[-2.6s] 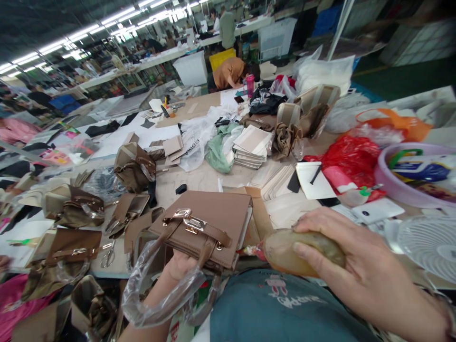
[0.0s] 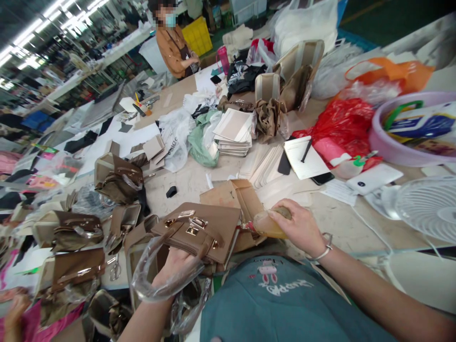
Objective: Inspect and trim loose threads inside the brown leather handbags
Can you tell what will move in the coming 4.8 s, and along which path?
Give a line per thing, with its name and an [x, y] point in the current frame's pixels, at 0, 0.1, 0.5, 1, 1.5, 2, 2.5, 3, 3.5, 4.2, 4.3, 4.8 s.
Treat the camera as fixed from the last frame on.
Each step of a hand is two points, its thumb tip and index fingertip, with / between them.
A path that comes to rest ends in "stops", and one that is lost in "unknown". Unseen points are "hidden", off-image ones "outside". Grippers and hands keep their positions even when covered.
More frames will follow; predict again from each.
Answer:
brown leather handbag: hidden hidden [204, 230] [206, 223] [207, 223] [211, 216] [224, 210] [235, 200] [236, 199] [233, 212] stops
yellowish glue squeeze bottle: [269, 224] [270, 227] [269, 236] [271, 218] [273, 220] [271, 223] [278, 228] [284, 226] [284, 229] [289, 239] [290, 243] [290, 244]
right hand: [272, 212]/[274, 212] [271, 215]/[274, 216] [270, 221]/[271, 224] [274, 208]/[275, 210] [274, 206]/[275, 211] [271, 214]/[272, 214] [280, 228]/[280, 222] [288, 233]/[288, 225] [290, 234]/[290, 226] [295, 243]/[295, 234] [295, 246]/[295, 237] [296, 248]/[296, 238]

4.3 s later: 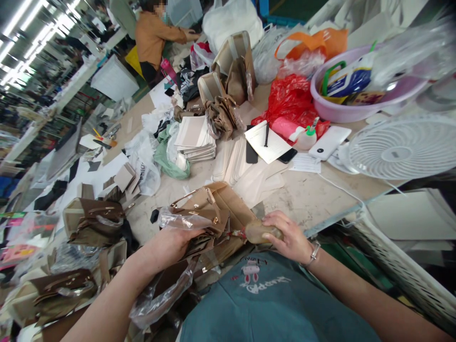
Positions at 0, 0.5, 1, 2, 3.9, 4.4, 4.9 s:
brown leather handbag: [201, 222] [202, 220] [200, 217] [190, 226] stops
yellowish glue squeeze bottle: [260, 233] [261, 233] [259, 226] [252, 219] [240, 204] stops
left hand: [187, 238]/[209, 232] [188, 236]/[211, 231] [193, 230]/[210, 227] [178, 234]/[191, 233] [184, 217]/[189, 209] unknown
right hand: [265, 235]/[263, 226] [267, 235]/[264, 226] [265, 228]/[264, 220] [257, 215]/[256, 209] [244, 205]/[242, 198] stops

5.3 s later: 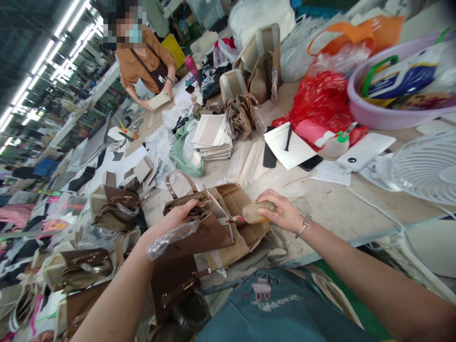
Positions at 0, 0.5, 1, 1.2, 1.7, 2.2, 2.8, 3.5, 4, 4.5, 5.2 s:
yellowish glue squeeze bottle: [256, 213] [253, 211] [251, 210] [249, 207] [251, 209] [250, 208] [243, 195] [235, 186] [241, 190] [239, 191] [236, 184]
right hand: [260, 212]/[258, 206] [259, 212]/[257, 204] [257, 211]/[254, 204] [255, 209]/[252, 201] [256, 210]/[253, 202] [255, 208]/[252, 201] [250, 197]/[248, 190] [242, 188]/[241, 180] [247, 191]/[245, 184] [244, 190]/[243, 184] [242, 186]/[242, 179]

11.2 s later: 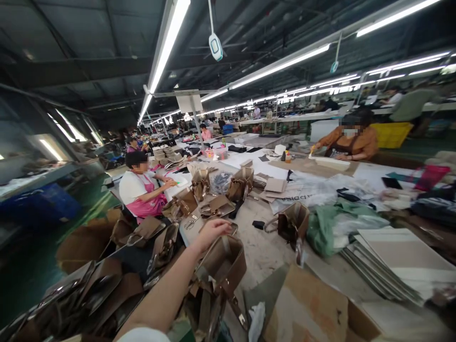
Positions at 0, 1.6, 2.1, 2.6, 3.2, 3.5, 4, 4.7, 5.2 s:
brown leather handbag: hidden [212, 227] [186, 193] [330, 276] outside outside outside outside [352, 327]
left hand: [228, 226]/[230, 225] [197, 222]/[197, 225] [215, 166]/[216, 167] [279, 199]/[279, 196] [277, 255]/[279, 249] [299, 290]/[300, 284] [280, 280]/[286, 277] [263, 292]/[270, 288] [265, 286]/[272, 271]

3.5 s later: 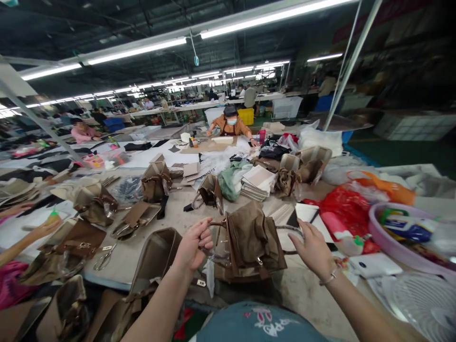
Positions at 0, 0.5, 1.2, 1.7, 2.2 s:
brown leather handbag: [251, 243] [244, 245] [240, 246] [238, 221] [239, 245]
left hand: [209, 222]/[211, 220] [199, 226]/[203, 223] [192, 243]/[198, 239] [193, 239]/[196, 227] [217, 242]/[211, 226]
right hand: [291, 233]/[295, 221] [245, 250]/[243, 250] [261, 228]/[261, 209] [271, 242]/[271, 233] [267, 275]/[267, 269]

